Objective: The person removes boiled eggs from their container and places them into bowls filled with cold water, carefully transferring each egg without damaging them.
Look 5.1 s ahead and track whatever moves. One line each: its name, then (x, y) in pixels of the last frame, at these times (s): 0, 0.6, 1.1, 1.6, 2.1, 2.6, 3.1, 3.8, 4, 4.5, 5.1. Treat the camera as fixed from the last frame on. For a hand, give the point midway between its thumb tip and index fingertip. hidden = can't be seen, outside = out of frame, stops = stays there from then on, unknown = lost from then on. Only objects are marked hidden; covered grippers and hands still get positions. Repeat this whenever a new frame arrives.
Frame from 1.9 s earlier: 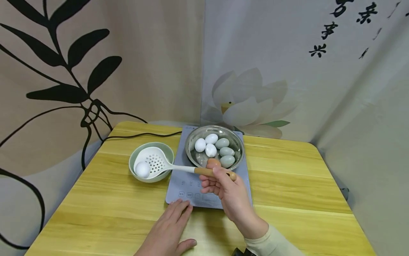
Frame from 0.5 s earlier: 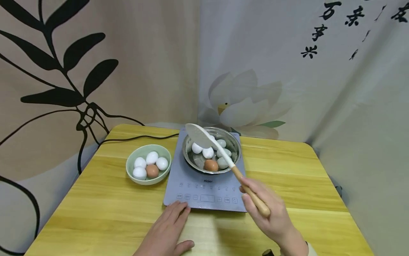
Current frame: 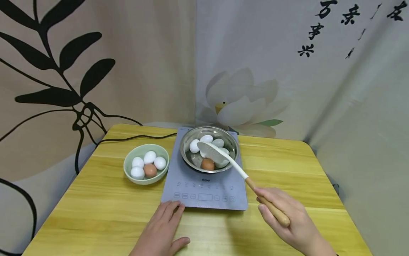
white slotted spoon with wooden handle: (233, 163) (229, 166) (231, 165) (231, 165) (232, 166) (230, 160) (199, 154) (176, 164) (168, 167) (170, 168) (227, 146)
brown egg: (208, 164) (203, 163) (195, 158) (196, 153) (195, 156) (193, 150) (160, 148) (144, 170) stops
right hand: (254, 198) (254, 195) (259, 178) (262, 174) (262, 174) (260, 166) (230, 159) (194, 179) (183, 192) (184, 192) (235, 180)

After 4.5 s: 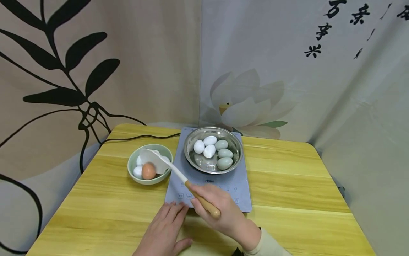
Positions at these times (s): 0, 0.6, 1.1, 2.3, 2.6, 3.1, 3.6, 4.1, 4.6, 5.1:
white slotted spoon with wooden handle: (174, 169) (231, 148) (231, 159) (232, 166) (234, 168) (234, 167) (231, 166) (209, 159) (186, 163) (180, 161)
white egg: (209, 151) (209, 151) (204, 162) (198, 157) (196, 155) (197, 152) (195, 150) (181, 138) (148, 156) (145, 161)
right hand: (188, 193) (240, 182) (243, 190) (253, 190) (258, 178) (260, 175) (260, 172) (240, 164) (206, 165) (191, 174)

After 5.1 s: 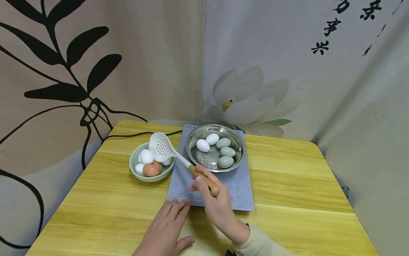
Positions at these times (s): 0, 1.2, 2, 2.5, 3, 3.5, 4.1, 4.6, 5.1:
white slotted spoon with wooden handle: (182, 159) (227, 150) (233, 167) (236, 166) (234, 157) (195, 163) (191, 163) (211, 151) (235, 144)
white egg: (203, 145) (203, 145) (204, 160) (203, 155) (201, 144) (159, 156) (161, 164) stops
right hand: (193, 173) (238, 187) (252, 193) (265, 174) (262, 166) (223, 168) (206, 186) (222, 189) (239, 178)

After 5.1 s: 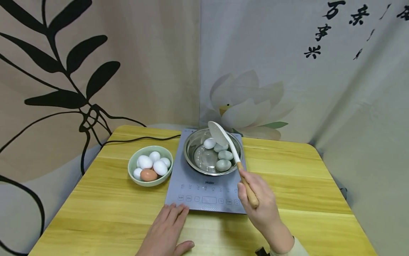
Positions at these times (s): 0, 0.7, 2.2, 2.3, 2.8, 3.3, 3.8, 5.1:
white slotted spoon with wooden handle: (231, 145) (220, 154) (230, 168) (230, 167) (208, 161) (192, 158) (189, 155) (231, 148)
white egg: (209, 144) (200, 152) (197, 154) (197, 153) (175, 151) (161, 151) (163, 154) (158, 155)
right hand: (236, 179) (227, 187) (260, 175) (259, 175) (238, 168) (210, 169) (201, 179) (239, 179)

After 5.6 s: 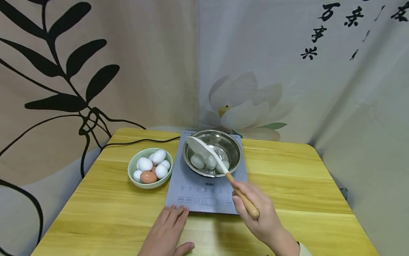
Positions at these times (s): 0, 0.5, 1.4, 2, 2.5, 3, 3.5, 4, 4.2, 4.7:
white slotted spoon with wooden handle: (218, 159) (224, 166) (233, 171) (229, 165) (223, 158) (204, 160) (184, 162) (175, 157) (189, 148) (229, 159)
pale green egg: (197, 161) (202, 166) (200, 163) (196, 155) (191, 147) (168, 152) (153, 159) (150, 167) stops
pale green egg: (210, 162) hidden hidden hidden (194, 155) stops
right hand: (230, 191) (240, 200) (261, 180) (258, 171) (252, 164) (233, 165) (200, 178) (189, 188) (205, 186) (242, 189)

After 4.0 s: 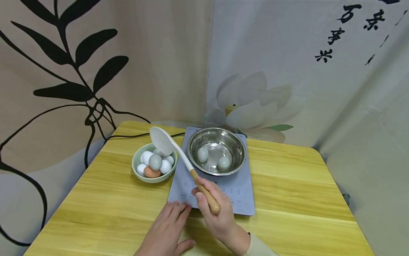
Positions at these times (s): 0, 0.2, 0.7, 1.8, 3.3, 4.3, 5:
white slotted spoon with wooden handle: (182, 154) (196, 146) (235, 160) (237, 170) (180, 138) (257, 146) (247, 161)
pale green egg: (203, 154) (203, 154) (203, 154) (204, 158) (149, 142) (152, 149) (152, 149)
pale green egg: (224, 164) (224, 164) (224, 164) (224, 164) (224, 164) (224, 164) (210, 166)
right hand: (194, 186) (211, 186) (248, 191) (264, 178) (197, 138) (272, 166) (271, 175)

